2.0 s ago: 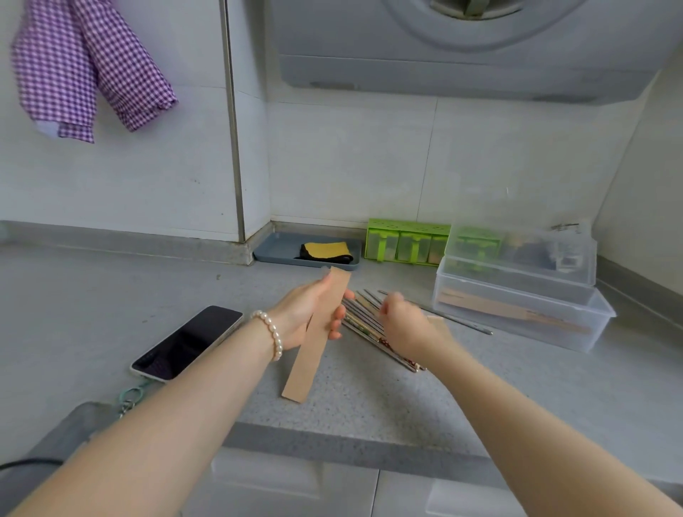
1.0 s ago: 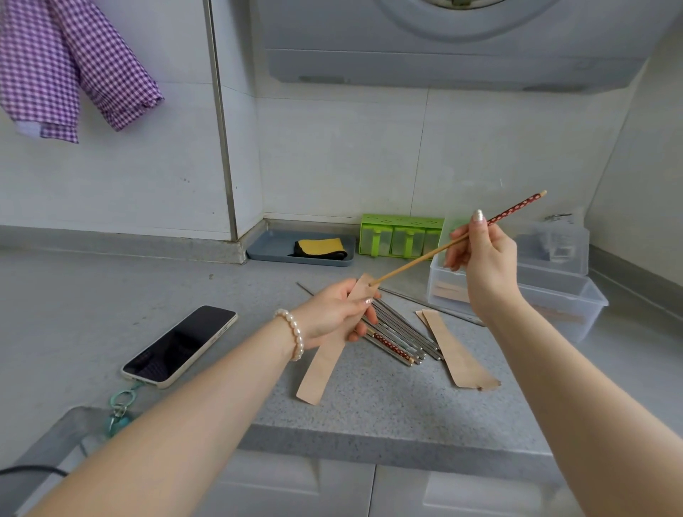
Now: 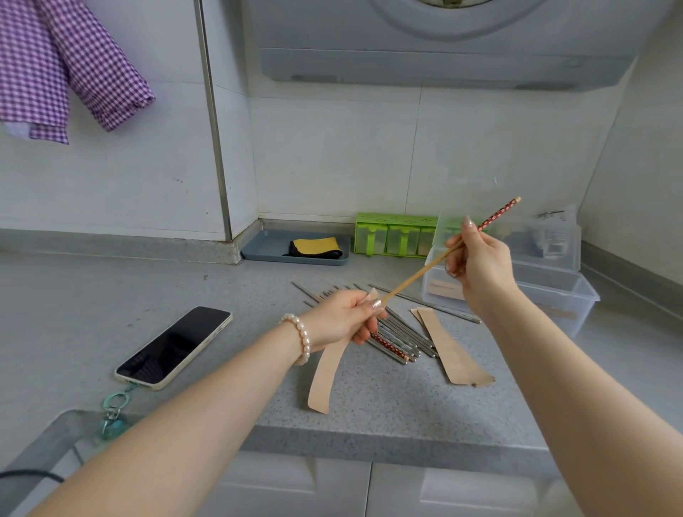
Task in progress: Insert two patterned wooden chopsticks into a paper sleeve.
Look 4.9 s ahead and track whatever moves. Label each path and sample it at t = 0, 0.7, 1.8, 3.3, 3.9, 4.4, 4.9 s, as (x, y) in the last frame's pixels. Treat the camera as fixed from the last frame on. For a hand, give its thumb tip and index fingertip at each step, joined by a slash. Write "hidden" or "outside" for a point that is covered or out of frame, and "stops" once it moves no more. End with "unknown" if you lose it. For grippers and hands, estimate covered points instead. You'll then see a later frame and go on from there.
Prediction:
brown paper sleeve: (334, 352) (339, 354) (354, 344) (457, 350) (447, 352) (455, 350) (469, 348)
red-patterned wooden chopstick: (448, 253) (456, 239) (470, 237) (630, 249) (622, 247) (622, 254) (646, 253)
left hand: (377, 304)/(383, 317) (381, 308)/(383, 311) (383, 285)/(410, 302) (497, 307)/(512, 318) (493, 296)/(506, 316) (494, 293)/(514, 320) (491, 279)/(529, 313)
right hand: (467, 218)/(448, 244) (473, 210)/(452, 238) (495, 206)/(468, 232) (668, 216)/(619, 248) (662, 216)/(612, 246) (664, 220)/(615, 250) outside/(648, 245)

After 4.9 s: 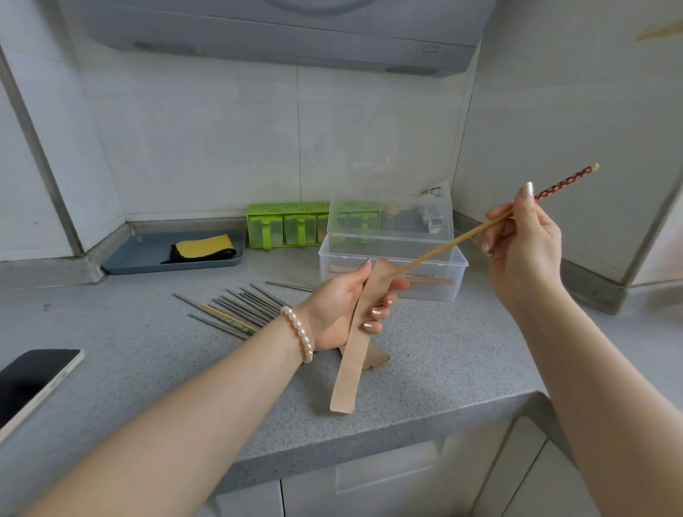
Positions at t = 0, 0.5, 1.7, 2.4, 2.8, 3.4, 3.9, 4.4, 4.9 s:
brown paper sleeve: (360, 335) (362, 341) (369, 357) (378, 357) (382, 356) (382, 353) (372, 349) (269, 320) (244, 321)
red-patterned wooden chopstick: (490, 223) (498, 218) (443, 275) (431, 297) (409, 319) (401, 313) (384, 316) (280, 299) (256, 300)
left hand: (373, 262)/(407, 290) (383, 268)/(417, 302) (423, 284)/(448, 319) (421, 305)/(424, 343) (414, 294)/(430, 329) (406, 288)/(422, 323) (385, 282)/(399, 316) (288, 261)/(299, 287) (263, 264)/(277, 285)
right hand: (525, 187)/(490, 216) (533, 181)/(496, 213) (452, 230)/(446, 258) (453, 250)/(442, 273) (420, 280)/(413, 298) (422, 240)/(429, 218) (392, 257)/(395, 234) (339, 253)/(339, 251) (294, 333)/(303, 340)

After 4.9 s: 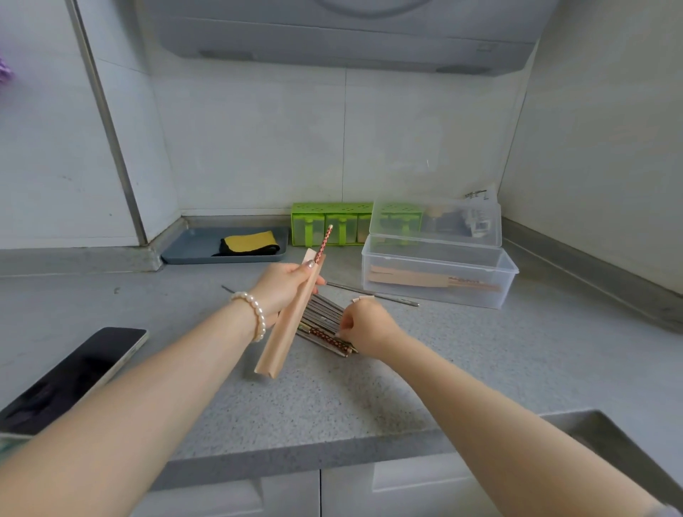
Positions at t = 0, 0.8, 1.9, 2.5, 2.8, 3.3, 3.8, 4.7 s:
brown paper sleeve: (291, 314) (303, 316) (369, 331) (374, 341) (373, 346) (374, 344) (371, 343) (433, 247)
red-patterned wooden chopstick: (303, 295) (315, 297) (393, 310) (401, 324) (399, 324) (399, 321) (394, 324) (450, 243)
red-patterned wooden chopstick: (312, 329) (349, 318) (530, 220) (488, 252) (427, 295) (406, 315) (398, 321) (452, 240)
left hand: (311, 261)/(324, 282) (323, 265)/(335, 285) (408, 301)/(414, 299) (414, 304)/(422, 310) (410, 300)/(420, 313) (409, 296)/(416, 311) (406, 294)/(415, 307) (384, 240)/(388, 241)
right hand: (337, 330)/(344, 337) (356, 316)/(361, 327) (613, 153)/(590, 179) (529, 184)/(531, 205) (471, 230)/(467, 232) (473, 216)/(455, 243) (450, 246)/(442, 259) (498, 226)/(496, 227)

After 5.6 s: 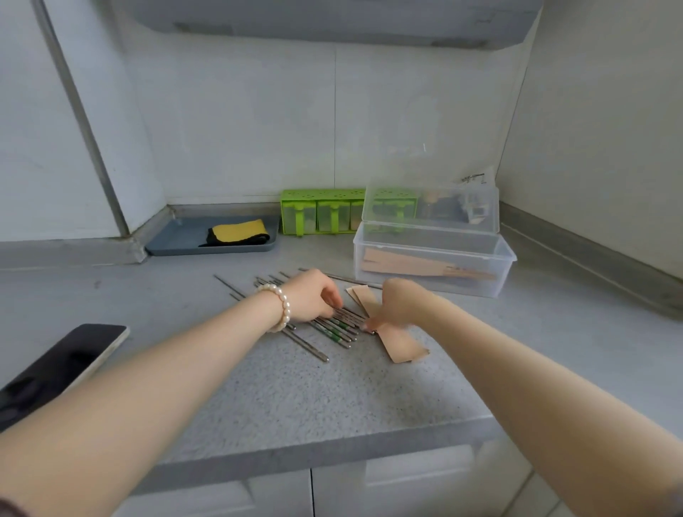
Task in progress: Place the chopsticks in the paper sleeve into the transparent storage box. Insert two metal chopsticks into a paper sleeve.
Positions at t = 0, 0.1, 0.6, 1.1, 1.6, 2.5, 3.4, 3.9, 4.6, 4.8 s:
brown paper sleeve: (388, 325) (387, 325) (397, 317) (359, 287) (325, 301) (276, 332) (293, 331) (317, 334) (309, 337) (310, 335)
metal chopstick with green band: hidden hidden hidden hidden hidden (330, 313) (350, 269) (428, 231) stops
left hand: (334, 311)/(343, 303) (336, 313)/(345, 306) (357, 301)/(358, 301) (345, 258)/(357, 264) (316, 227)/(332, 242) (300, 274)/(306, 281) (314, 281)/(326, 292) (351, 289)/(363, 292) (346, 289)/(354, 288) (345, 285)/(354, 287)
right hand: (360, 330)/(389, 317) (364, 330)/(390, 313) (381, 314)/(392, 310) (361, 304)/(386, 283) (354, 290)/(366, 301) (353, 318)/(352, 319) (378, 261)/(380, 258) (506, 193)/(490, 211) (514, 181)/(496, 205) (512, 178)/(494, 203)

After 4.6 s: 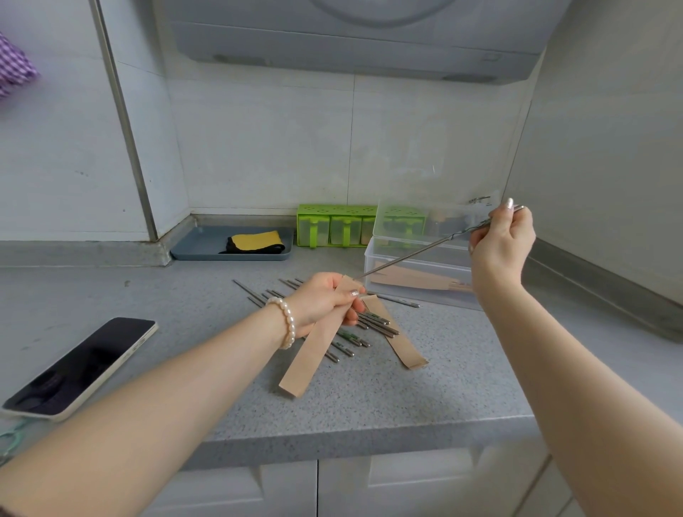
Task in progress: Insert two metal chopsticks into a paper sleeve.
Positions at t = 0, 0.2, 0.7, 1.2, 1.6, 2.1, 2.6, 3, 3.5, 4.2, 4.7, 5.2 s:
brown paper sleeve: (320, 338) (321, 336) (323, 336) (328, 340) (329, 350) (334, 349) (328, 344) (314, 334) (277, 334) (298, 341) (319, 324) (332, 327)
metal chopstick with green band: (440, 243) (438, 243) (434, 241) (441, 248) (431, 259) (391, 286) (358, 308) (333, 312) (290, 312) (308, 323) (337, 308) (350, 315)
metal chopstick with green band: hidden hidden hidden hidden hidden hidden hidden hidden hidden (331, 323) (477, 232) (463, 239)
left hand: (357, 294)/(364, 293) (356, 291)/(363, 293) (356, 291)/(364, 295) (365, 296)/(368, 300) (374, 300)/(383, 315) (378, 298)/(386, 316) (370, 289)/(378, 306) (354, 280)/(361, 297) (306, 269)/(315, 285) (319, 303)/(330, 292) (353, 298)/(356, 296) (367, 298)/(372, 302)
right hand: (513, 201)/(497, 222) (512, 199)/(495, 220) (504, 194)/(491, 217) (513, 202)/(503, 224) (485, 198)/(493, 225) (430, 225)/(434, 238) (393, 243)/(398, 258) (360, 254)/(367, 273) (348, 313)/(354, 313) (363, 335)/(366, 333) (556, 201)/(536, 212) (541, 191)/(521, 209)

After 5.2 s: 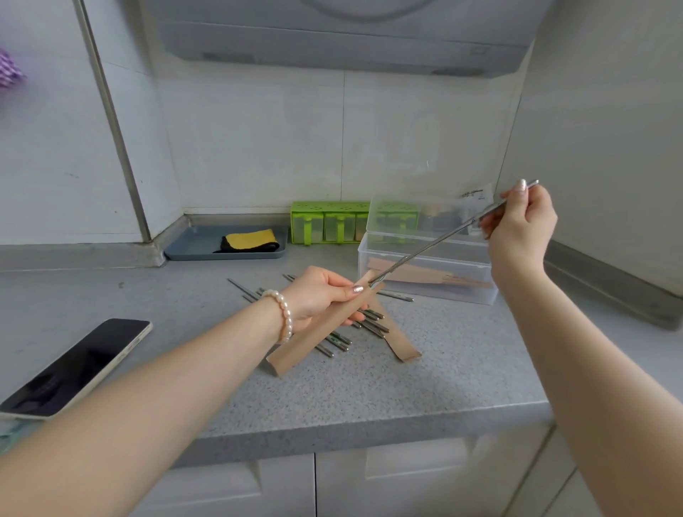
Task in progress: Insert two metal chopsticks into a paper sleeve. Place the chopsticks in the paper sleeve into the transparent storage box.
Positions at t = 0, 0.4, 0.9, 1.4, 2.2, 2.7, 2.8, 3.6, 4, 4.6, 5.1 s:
brown paper sleeve: (326, 323) (327, 320) (324, 329) (336, 318) (344, 320) (394, 272) (428, 229) (407, 276) stops
metal chopstick with green band: (344, 310) (345, 308) (345, 314) (356, 303) (361, 309) (414, 266) (447, 229) (432, 268) (424, 289) stops
metal chopstick with green band: (452, 232) (425, 247) (360, 296) (358, 300) (360, 306) (413, 263) (448, 225) (432, 264) (424, 285) stops
brown paper sleeve: (390, 328) (390, 328) (390, 328) (390, 328) (390, 328) (390, 328) (390, 328) (390, 328) (387, 324) (405, 306) (343, 290)
left hand: (360, 293)/(365, 296) (361, 293)/(368, 295) (357, 299)/(364, 303) (360, 313)/(363, 310) (367, 319)/(364, 325) (376, 272)/(368, 283) (355, 245)/(347, 257) (356, 302)/(357, 304) (351, 316)/(352, 316) (362, 316)/(364, 316) (336, 245)/(358, 254)
right hand: (528, 183)/(508, 200) (483, 198)/(475, 211) (410, 253)/(405, 258) (412, 253)/(405, 256) (412, 259)/(408, 259) (474, 235)/(474, 232) (517, 221)/(520, 218) (419, 266)/(423, 266) (391, 348)/(415, 332) (416, 314)/(422, 311) (354, 324)/(368, 327)

